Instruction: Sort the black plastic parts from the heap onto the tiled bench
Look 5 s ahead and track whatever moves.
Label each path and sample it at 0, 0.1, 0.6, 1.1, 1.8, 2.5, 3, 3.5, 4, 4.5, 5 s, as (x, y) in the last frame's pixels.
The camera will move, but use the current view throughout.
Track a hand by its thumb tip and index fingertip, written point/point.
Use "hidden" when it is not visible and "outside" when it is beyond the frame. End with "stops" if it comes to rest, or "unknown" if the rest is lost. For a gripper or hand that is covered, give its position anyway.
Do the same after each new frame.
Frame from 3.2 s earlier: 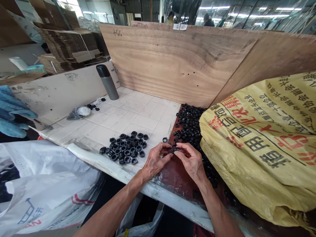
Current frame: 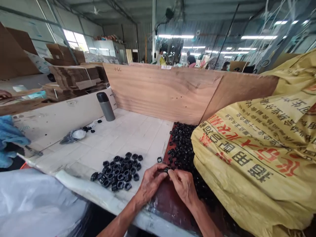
left hand: (167, 174)/(167, 170) (167, 174)/(167, 169) (166, 175)/(168, 170) (145, 179)/(148, 179) (163, 177)/(167, 170) (164, 174)/(164, 164) (166, 177)/(165, 168) stops
right hand: (169, 172)/(172, 183) (168, 173)/(170, 178) (170, 173)/(168, 172) (178, 166)/(179, 170) (175, 177)/(172, 176) (171, 171)/(171, 166) (169, 174)/(166, 171) (169, 173)/(166, 171) (169, 174)/(164, 172) (169, 174)/(166, 171) (168, 173)/(168, 173)

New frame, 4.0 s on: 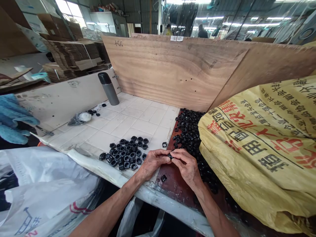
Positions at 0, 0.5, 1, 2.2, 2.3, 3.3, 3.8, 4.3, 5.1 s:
black plastic ring: (164, 144) (164, 144) (164, 144) (164, 144) (164, 144) (164, 144) (164, 144) (165, 150) (169, 159)
black plastic part: (163, 178) (163, 178) (163, 178) (163, 178) (163, 178) (163, 164) (168, 163) hidden hidden
left hand: (171, 159)/(171, 153) (173, 159)/(172, 153) (173, 159)/(172, 152) (169, 164)/(175, 159) (167, 166)/(173, 160) (167, 167)/(168, 162) (171, 165)/(171, 159) (165, 153)/(166, 150) (170, 163)/(172, 155)
right hand: (174, 158)/(169, 155) (175, 157)/(171, 155) (174, 156)/(173, 156) (172, 157)/(175, 165) (172, 157)/(174, 165) (178, 158)/(177, 156) (175, 158)/(175, 156) (174, 158)/(173, 155) (172, 160)/(171, 157)

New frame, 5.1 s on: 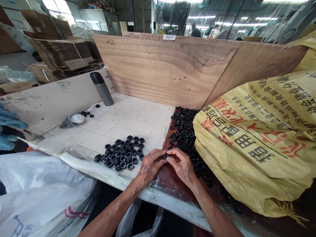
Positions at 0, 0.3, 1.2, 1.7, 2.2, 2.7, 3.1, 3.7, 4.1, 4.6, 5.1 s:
black plastic cap: hidden hidden hidden hidden hidden (183, 168) (184, 171) (179, 147) (172, 150) stops
left hand: (166, 160)/(168, 152) (166, 161)/(167, 155) (167, 159)/(166, 154) (165, 159)/(165, 153) (166, 160)/(167, 154) (149, 163)/(155, 159) (143, 161)/(148, 158) (169, 153)/(172, 149) (172, 154)/(173, 147) (174, 155)/(175, 150) (175, 154)/(175, 149)
right hand: (169, 157)/(167, 155) (169, 155)/(168, 151) (170, 155)/(169, 160) (168, 159)/(168, 158) (169, 156)/(168, 156) (185, 147)/(186, 147) (186, 173)/(183, 171) (179, 149)/(179, 146) (175, 152)/(173, 148) (175, 149)/(176, 155) (177, 150)/(177, 157)

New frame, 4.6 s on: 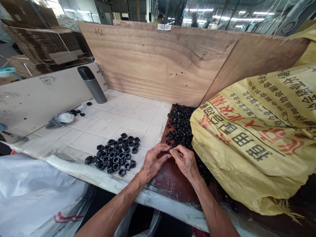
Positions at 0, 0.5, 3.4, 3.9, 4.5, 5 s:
handful of black plastic parts: hidden (118, 158) (118, 158) (118, 158) (137, 151) (141, 149)
left hand: (170, 155)/(171, 151) (171, 155)/(171, 149) (180, 158)/(179, 153) (120, 170)/(97, 155) (135, 152)/(133, 147) (136, 147)/(135, 145)
right hand: (171, 149)/(172, 155) (173, 150)/(173, 158) (174, 151)/(174, 153) (147, 178)/(150, 156) (133, 161)/(131, 146) (137, 158)/(134, 144)

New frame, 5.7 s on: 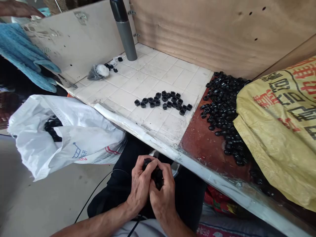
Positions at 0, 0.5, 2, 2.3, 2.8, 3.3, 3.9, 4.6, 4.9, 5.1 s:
handful of black plastic parts: (155, 172) (163, 166) hidden hidden hidden hidden hidden hidden hidden hidden
handful of black plastic parts: (157, 102) (157, 102) (172, 115) (173, 117) (157, 170) (163, 162) hidden hidden hidden hidden
handful of black plastic parts: (171, 98) (171, 98) (171, 98) (171, 98) (171, 98) (171, 98) (172, 94) (174, 113) (161, 160) (158, 175)
left hand: (154, 161)/(157, 163) (166, 164)/(166, 169) (169, 116)/(174, 110) (171, 116)/(175, 113) (162, 164)/(162, 158) (166, 164)/(165, 167) (170, 86)/(169, 82) (169, 99)/(174, 106) (160, 145)/(166, 143) (157, 165)/(159, 162)
right hand: (155, 176)/(154, 163) (167, 172)/(165, 163) (176, 119)/(171, 110) (177, 121)/(172, 111) (163, 170)/(160, 166) (167, 164)/(164, 162) (166, 108)/(183, 87) (171, 111)/(169, 101) (159, 160)/(161, 144) (157, 176)/(158, 163)

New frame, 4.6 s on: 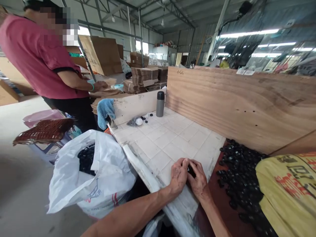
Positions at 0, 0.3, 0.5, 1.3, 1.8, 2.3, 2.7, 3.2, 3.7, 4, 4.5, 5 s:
handful of black plastic parts: (190, 170) (176, 229) outside hidden hidden hidden hidden hidden hidden hidden hidden hidden
heap of black plastic parts: (241, 174) (241, 174) (241, 174) (241, 174) (241, 174) (237, 181) (235, 180) (236, 193) (229, 190) (230, 190) (234, 194) (236, 206)
left hand: (186, 156)/(191, 163) (177, 207)/(183, 206) outside/(169, 236) outside (228, 201)/(215, 164) (227, 198)/(214, 163) (228, 194)/(211, 156) (229, 202)/(215, 161) (229, 196)/(214, 162) (228, 194)/(214, 162) (230, 193)/(210, 158) (230, 221)/(216, 175)
right hand: (187, 168)/(186, 157) (174, 229)/(178, 205) outside/(169, 236) outside (239, 168)/(247, 159) (221, 140)/(225, 136) (215, 153)/(216, 147) (217, 162)/(214, 158) (222, 145)/(222, 150) (230, 139)/(233, 141) (214, 154)/(211, 151) (214, 171)/(209, 167)

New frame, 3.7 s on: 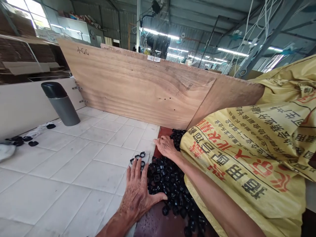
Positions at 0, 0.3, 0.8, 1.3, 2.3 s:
heap of black plastic parts: (168, 179) (169, 178) (171, 182) (170, 202) (168, 198)
left hand: (164, 194)/(148, 164) (163, 192)/(148, 164) (164, 191)/(144, 161) (166, 230)/(150, 181) outside
right hand: (155, 139)/(158, 142) (161, 130)/(165, 130) (150, 152)/(148, 149) (147, 178)/(144, 173) outside

